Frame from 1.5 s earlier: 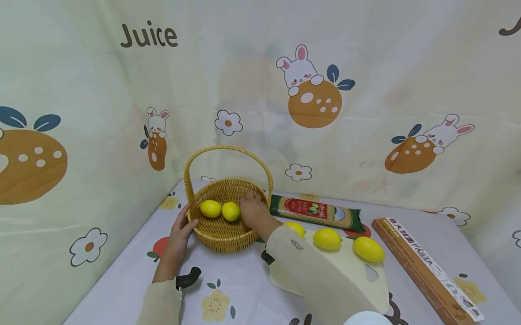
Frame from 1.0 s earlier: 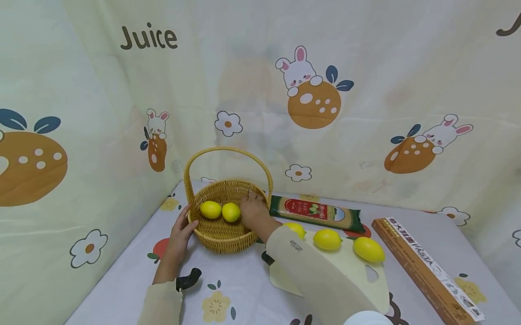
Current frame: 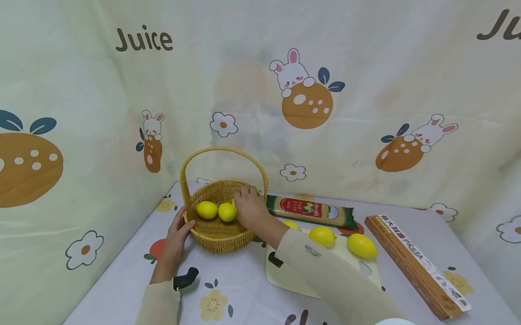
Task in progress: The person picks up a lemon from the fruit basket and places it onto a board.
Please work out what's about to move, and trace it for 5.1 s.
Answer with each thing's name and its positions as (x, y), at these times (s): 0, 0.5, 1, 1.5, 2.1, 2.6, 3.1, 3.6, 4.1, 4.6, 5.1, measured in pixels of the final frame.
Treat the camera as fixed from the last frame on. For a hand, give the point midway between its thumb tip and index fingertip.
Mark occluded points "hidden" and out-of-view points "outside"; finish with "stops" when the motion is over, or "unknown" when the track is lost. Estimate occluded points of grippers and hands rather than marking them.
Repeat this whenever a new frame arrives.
yellow lemon: (234, 203) (240, 209) (246, 215) (257, 223) (264, 241) (273, 254) (277, 260) stops
right hand: (246, 198) (251, 207) (258, 214) (266, 221) (273, 240) (281, 252) (285, 259) stops

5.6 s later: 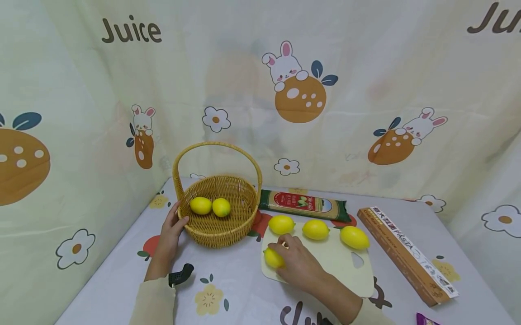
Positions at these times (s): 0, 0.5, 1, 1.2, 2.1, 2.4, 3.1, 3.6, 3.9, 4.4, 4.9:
right hand: (281, 256) (275, 250) (257, 231) (252, 225) (231, 210) (229, 208) (225, 205) (224, 207) (229, 208) stops

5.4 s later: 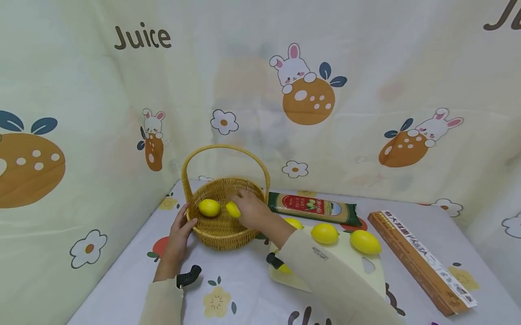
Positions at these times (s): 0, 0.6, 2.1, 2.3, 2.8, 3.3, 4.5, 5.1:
yellow lemon: (234, 209) (240, 212) (281, 224) (289, 229) (308, 239) (318, 252) (324, 271) (323, 271)
right hand: (244, 205) (250, 209) (289, 222) (297, 227) (312, 238) (323, 251) (329, 269) (329, 269)

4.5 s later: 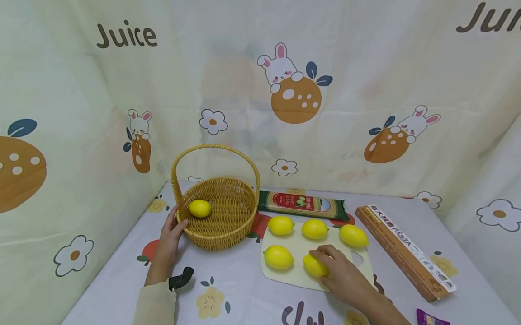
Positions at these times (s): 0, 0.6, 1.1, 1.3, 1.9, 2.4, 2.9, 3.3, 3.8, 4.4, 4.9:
right hand: (320, 264) (320, 263) (318, 257) (310, 248) (267, 230) (241, 225) (235, 226) (220, 224) (212, 219) (214, 209) (209, 212)

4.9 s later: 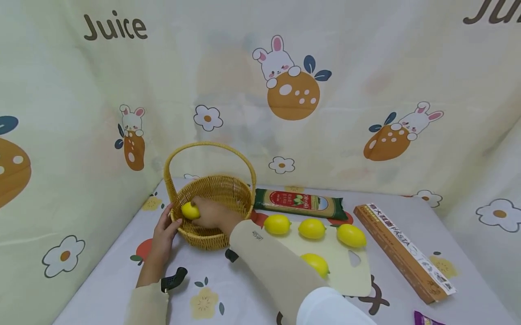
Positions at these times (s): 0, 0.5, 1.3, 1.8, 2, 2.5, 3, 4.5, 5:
yellow lemon: (190, 210) (191, 218) (205, 216) (214, 213) (216, 213) (221, 215) (238, 218) (314, 236) (333, 250)
right hand: (204, 211) (204, 211) (216, 210) (224, 210) (225, 210) (231, 212) (247, 216) (319, 235) (337, 248)

